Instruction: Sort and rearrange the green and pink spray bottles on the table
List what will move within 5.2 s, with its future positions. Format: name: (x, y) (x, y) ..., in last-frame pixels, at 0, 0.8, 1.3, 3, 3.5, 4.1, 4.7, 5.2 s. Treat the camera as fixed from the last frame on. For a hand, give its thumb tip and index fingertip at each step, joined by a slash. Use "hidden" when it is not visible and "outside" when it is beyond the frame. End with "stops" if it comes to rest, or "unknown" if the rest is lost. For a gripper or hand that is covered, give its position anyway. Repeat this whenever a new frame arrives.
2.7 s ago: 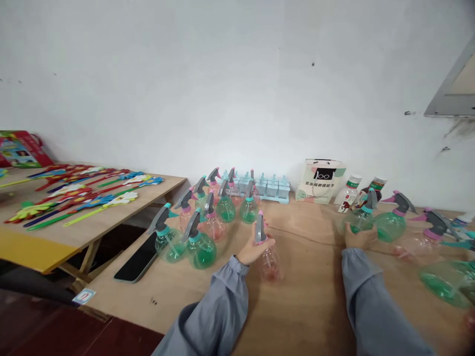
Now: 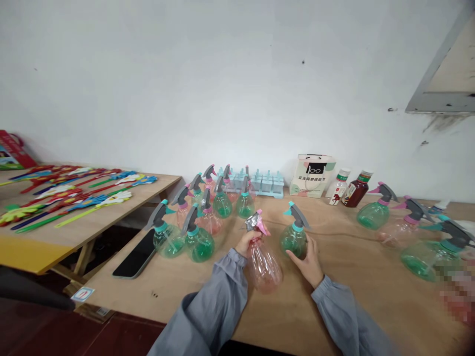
pink spray bottle: (263, 262) (260, 253) (240, 229) (242, 224) stops
green spray bottle with teal collar: (295, 239) (295, 239) (294, 239) (275, 253) (273, 253) (265, 261) (263, 271) (263, 270)
pink spray bottle: (459, 294) (459, 294) (459, 294) (459, 294) (385, 270) (338, 254) (304, 235) (304, 235)
left hand: (261, 235)/(268, 230) (263, 232)/(264, 228) (247, 217)/(241, 207) (276, 246)/(270, 218) (281, 240)/(274, 217) (269, 233)/(274, 221) (265, 241)/(271, 236) (265, 239)/(271, 234)

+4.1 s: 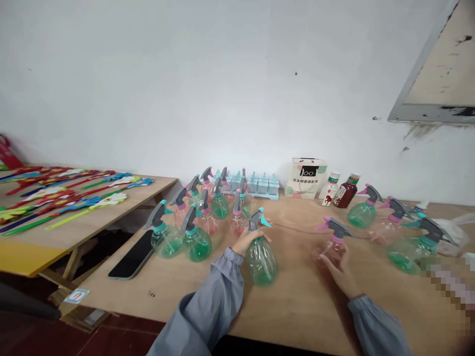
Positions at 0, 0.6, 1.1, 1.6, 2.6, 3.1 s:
green spray bottle with teal collar: (261, 258) (259, 267) (259, 266) (260, 267) (260, 272) (235, 251)
pink spray bottle: (330, 251) (298, 234) stops
left hand: (266, 231)/(270, 220) (262, 239)/(267, 234) (261, 237)/(267, 232) (261, 237)/(268, 232) (270, 245)/(272, 242) (242, 234)/(242, 229)
right hand: (321, 254)/(333, 240) (292, 240)/(305, 224) stops

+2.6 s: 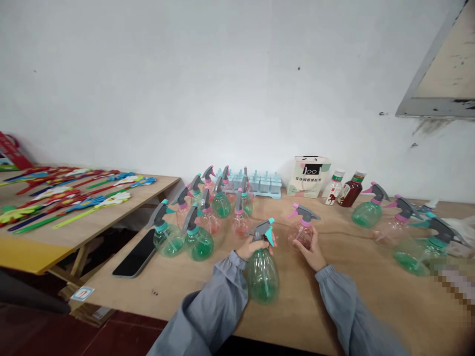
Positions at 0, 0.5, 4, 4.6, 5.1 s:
green spray bottle with teal collar: (262, 272) (236, 250) (229, 246) stops
pink spray bottle: (301, 232) (302, 234) (278, 264) stops
green spray bottle with teal collar: (421, 253) (421, 253) (311, 226) stops
left hand: (272, 245)/(274, 242) (244, 233)/(243, 229) (282, 238)/(287, 229) (281, 237)/(284, 236) (280, 239)/(284, 234)
right hand: (294, 240)/(308, 224) (294, 241)/(307, 224) (306, 234)/(321, 223) stops

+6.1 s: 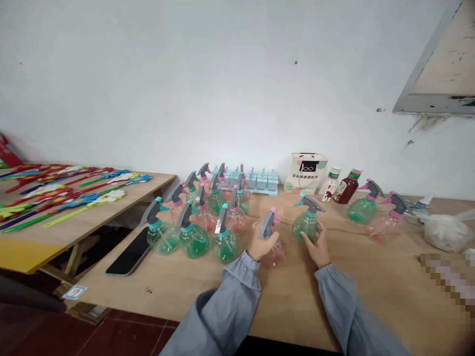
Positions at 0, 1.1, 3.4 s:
pink spray bottle: (272, 245) (266, 202) (265, 188)
green spray bottle with teal collar: (306, 224) (305, 225) (275, 263)
left hand: (274, 231)/(277, 223) (271, 212)/(258, 199) (278, 236)/(284, 224)

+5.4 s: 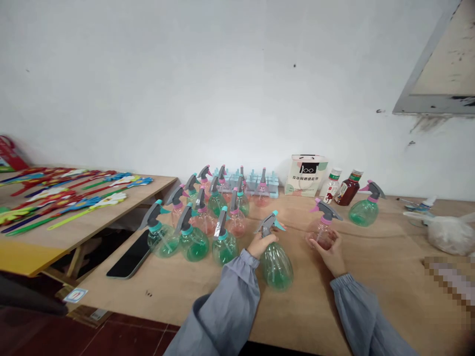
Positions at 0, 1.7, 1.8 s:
green spray bottle with teal collar: (275, 262) (266, 204) (266, 205)
left hand: (279, 239)/(282, 231) (272, 204)/(258, 200) (277, 213)/(265, 204)

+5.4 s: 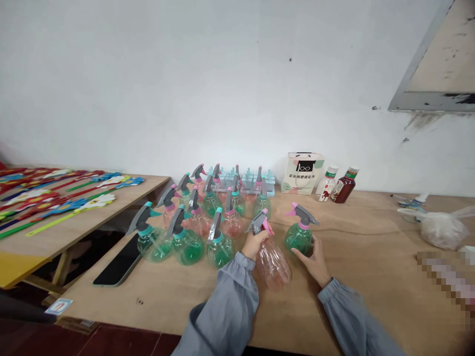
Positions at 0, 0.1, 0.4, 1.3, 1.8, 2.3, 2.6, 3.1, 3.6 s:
pink spray bottle: (272, 260) (272, 262) (272, 261) (260, 232) stops
left hand: (272, 233)/(271, 231) (273, 234)/(274, 231) (275, 233)/(276, 228) (273, 224)/(264, 220) (267, 245)/(254, 225) (268, 242)/(255, 222) stops

